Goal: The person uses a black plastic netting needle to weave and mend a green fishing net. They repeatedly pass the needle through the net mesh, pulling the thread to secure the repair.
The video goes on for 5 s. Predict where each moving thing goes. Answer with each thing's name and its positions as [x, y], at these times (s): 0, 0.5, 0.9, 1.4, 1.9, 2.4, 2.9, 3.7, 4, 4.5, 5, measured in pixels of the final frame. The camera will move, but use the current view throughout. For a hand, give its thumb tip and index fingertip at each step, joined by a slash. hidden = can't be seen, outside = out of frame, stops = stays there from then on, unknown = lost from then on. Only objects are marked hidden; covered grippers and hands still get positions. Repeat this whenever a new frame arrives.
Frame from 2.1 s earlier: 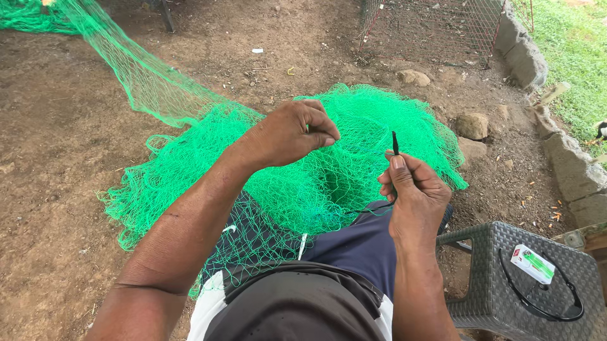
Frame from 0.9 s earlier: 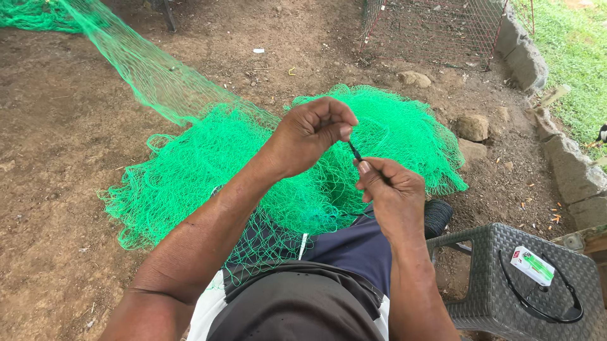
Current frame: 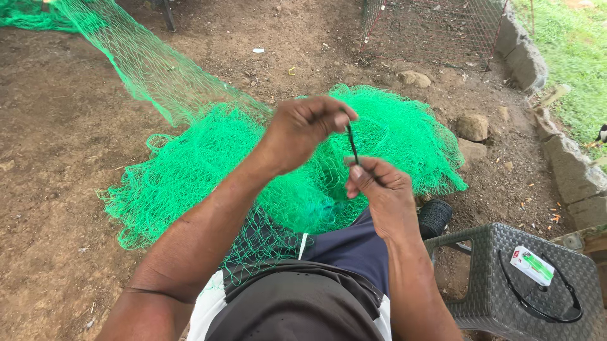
black netting needle with cord: [354, 148] [365, 155] [399, 152] [392, 153] [365, 164] [358, 166] [353, 155] [348, 180] [379, 167] [377, 162] [355, 188]
green fishing net: [285, 166] [285, 165] [285, 165] [283, 165] [282, 167] [280, 166] [287, 158] [309, 158] [308, 157] [303, 158] [295, 160]
left hand: [346, 120]/[353, 117] [362, 144]/[368, 143] [341, 145]/[342, 140] [332, 153]/[334, 149] [346, 143]/[344, 141] [351, 140]/[349, 136] [350, 142]/[353, 144] [349, 168]/[351, 171] [332, 176]/[333, 168] [328, 170]/[333, 167] [336, 167]/[336, 163]
right hand: [356, 170]/[350, 163] [365, 163]/[360, 154] [397, 162]/[390, 160] [396, 160]/[393, 159] [371, 171]/[369, 167] [365, 171]/[362, 167] [363, 171]/[358, 166] [351, 189]/[348, 181] [382, 179]/[379, 173] [381, 173]/[379, 168] [361, 193]/[357, 188]

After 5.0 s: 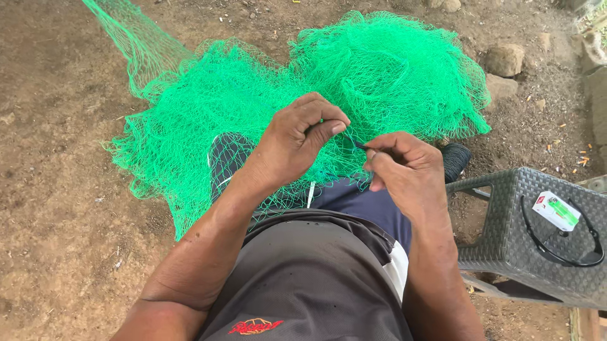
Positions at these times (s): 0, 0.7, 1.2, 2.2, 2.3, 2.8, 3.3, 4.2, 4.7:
black netting needle with cord: [366, 149] [348, 129] [368, 132] [361, 143] [353, 147] [345, 123] [354, 127] [358, 135] [362, 131]
left hand: [343, 125]/[343, 120] [334, 108]/[339, 106] [344, 133]/[349, 122] [343, 127]/[338, 123] [341, 123]/[337, 120] [332, 102]/[335, 100] [348, 123]/[352, 120] [346, 129]/[348, 121] [353, 137]/[360, 128]
right hand: [374, 154]/[369, 148] [366, 151]/[364, 136] [371, 142]/[369, 131] [361, 149]/[358, 142] [354, 151]/[351, 143] [367, 144]/[364, 134] [357, 139]/[356, 128] [361, 141]/[358, 140] [370, 140]/[364, 134]

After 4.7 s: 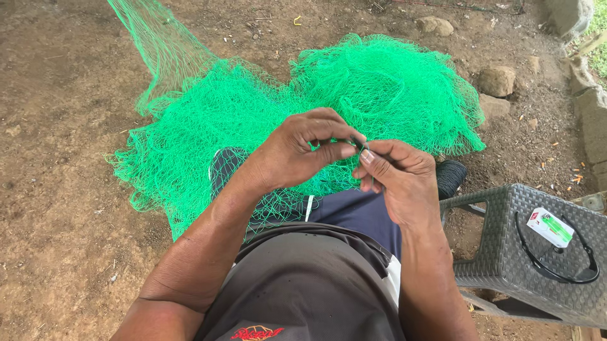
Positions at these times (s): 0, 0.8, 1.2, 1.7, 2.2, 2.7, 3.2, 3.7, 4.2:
black netting needle with cord: [361, 147] [357, 141] [394, 131] [399, 123] [362, 150] [361, 140] [353, 129] [389, 127] [368, 138]
left hand: [353, 152]/[359, 143] [358, 129]/[361, 128] [340, 134]/[341, 129] [333, 145]/[338, 129] [346, 131]/[350, 124] [356, 130]/[364, 124] [356, 117]/[360, 119] [337, 125]/[340, 118] [333, 127]/[339, 124]
right hand: [368, 155]/[363, 149] [355, 150]/[357, 136] [393, 146]/[385, 139] [401, 136]/[396, 130] [369, 156]/[367, 150] [369, 152]/[365, 142] [358, 148]/[358, 128] [388, 141]/[384, 135] [376, 146]/[374, 144]

